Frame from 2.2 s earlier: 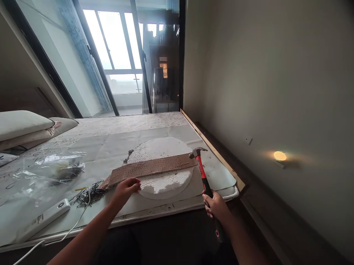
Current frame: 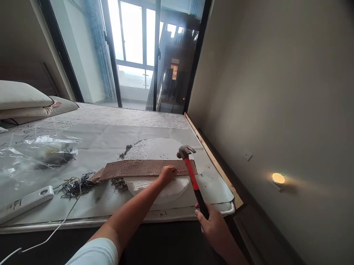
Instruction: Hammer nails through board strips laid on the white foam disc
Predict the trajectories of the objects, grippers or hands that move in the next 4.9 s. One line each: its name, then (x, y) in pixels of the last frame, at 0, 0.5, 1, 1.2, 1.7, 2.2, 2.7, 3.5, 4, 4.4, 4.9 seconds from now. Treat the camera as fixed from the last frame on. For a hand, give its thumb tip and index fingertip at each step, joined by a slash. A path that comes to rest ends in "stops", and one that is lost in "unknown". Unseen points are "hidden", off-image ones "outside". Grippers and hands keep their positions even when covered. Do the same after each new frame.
red and black claw hammer: (198, 194) (196, 197) (198, 196) (195, 195) (199, 194) (193, 194) (193, 196) (196, 193) (193, 197) (190, 198) (189, 199)
left hand: (177, 171)/(176, 176) (178, 171)/(176, 176) (178, 171)/(176, 176) (177, 172)/(176, 176) (177, 171)/(176, 176) (177, 172)/(176, 176) (177, 172)/(176, 176) (174, 172)/(177, 175) (173, 173)/(178, 175) (169, 166)/(173, 167) (167, 173)/(171, 172)
right hand: (197, 210)/(194, 210) (196, 212)/(194, 211) (198, 210)/(195, 210) (197, 211)/(195, 211) (198, 210)/(195, 208) (196, 212)/(193, 212) (195, 212)/(192, 213) (197, 211)/(193, 210) (196, 215)/(192, 215) (194, 217)/(189, 218) (190, 218)/(188, 219)

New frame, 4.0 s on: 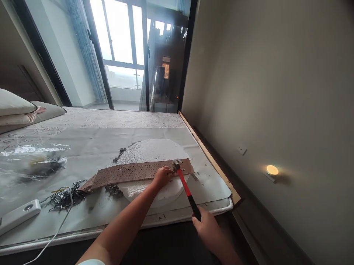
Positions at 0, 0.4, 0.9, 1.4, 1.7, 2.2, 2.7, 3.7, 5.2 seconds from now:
red and black claw hammer: (190, 197) (187, 199) (187, 200) (187, 204) (188, 204) (190, 202) (194, 199) (198, 195) (196, 194)
small metal nail: hidden hidden hidden hidden hidden hidden (125, 188) (176, 168) (176, 169)
left hand: (169, 173)/(175, 175) (165, 167)/(169, 168) (162, 175)/(167, 174) (70, 218)/(77, 213) (59, 218)/(63, 216) (66, 213)/(70, 213) (123, 192)/(126, 187) (178, 167)/(175, 173) (177, 169)/(174, 176)
right hand: (194, 216)/(190, 216) (192, 218)/(187, 219) (189, 220)/(187, 220) (182, 225)/(185, 226) (184, 226)/(187, 227) (185, 218)/(187, 220) (188, 210)/(191, 210) (194, 208)/(196, 211) (193, 210)/(193, 210)

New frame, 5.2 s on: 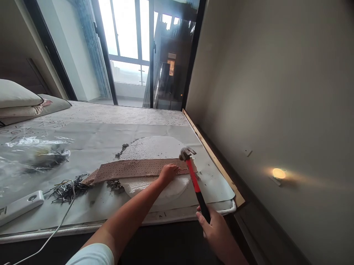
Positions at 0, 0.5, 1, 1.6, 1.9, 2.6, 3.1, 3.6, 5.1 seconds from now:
left hand: (180, 169)/(176, 175) (180, 170)/(177, 175) (180, 170)/(176, 176) (179, 171)/(176, 176) (179, 171)/(177, 176) (179, 171)/(177, 176) (178, 172)/(178, 175) (171, 165)/(174, 166) (170, 166)/(173, 165)

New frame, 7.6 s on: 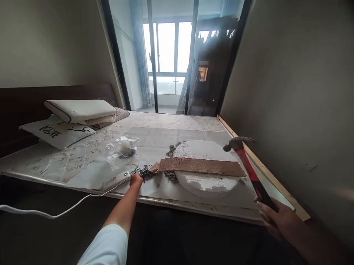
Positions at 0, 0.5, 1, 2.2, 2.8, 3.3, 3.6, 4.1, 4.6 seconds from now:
red and black claw hammer: (259, 188) (267, 184) (266, 187) (262, 181) (262, 181) (259, 182) (258, 182) (257, 181) (254, 182)
small metal nail: hidden (145, 173) (204, 161) (226, 161) (227, 163) stops
left hand: (140, 179)/(140, 179) (142, 174)/(142, 170) (206, 162)/(203, 164) (227, 163)/(227, 165) stops
right hand: (253, 200)/(251, 199) (263, 192)/(260, 194) (262, 191)/(261, 195) (262, 188)/(261, 193) (261, 191)/(257, 193) (258, 191)/(255, 194) unknown

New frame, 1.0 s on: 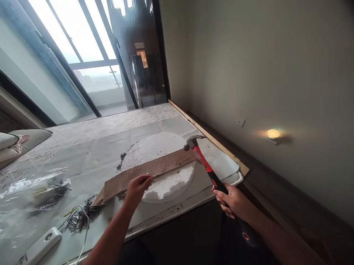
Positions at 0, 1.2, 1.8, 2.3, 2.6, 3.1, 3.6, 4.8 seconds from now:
red and black claw hammer: (215, 180) (212, 174) (211, 175) (209, 176) (209, 176) (208, 176) stops
small metal nail: (152, 177) (180, 159) (182, 160) (182, 160) (181, 159) (182, 160) stops
left hand: (153, 178)/(153, 180) (181, 160)/(183, 162) (182, 162)/(184, 163) stops

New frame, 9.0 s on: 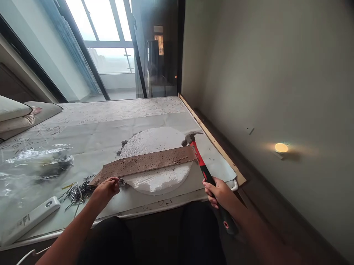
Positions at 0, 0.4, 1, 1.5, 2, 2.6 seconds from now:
red and black claw hammer: (207, 175) (213, 174) (220, 189) (209, 183) (208, 182) (206, 183)
small metal nail: (120, 181) (157, 163) (176, 154) (178, 157) stops
left hand: (117, 183)/(118, 181) (158, 163)/(157, 165) (178, 155)/(176, 160) (180, 158)/(179, 163) stops
right hand: (202, 183)/(204, 184) (210, 185)/(213, 185) (215, 198)/(218, 200) (206, 197)/(208, 199) (204, 194)/(207, 195) (204, 194)/(205, 195)

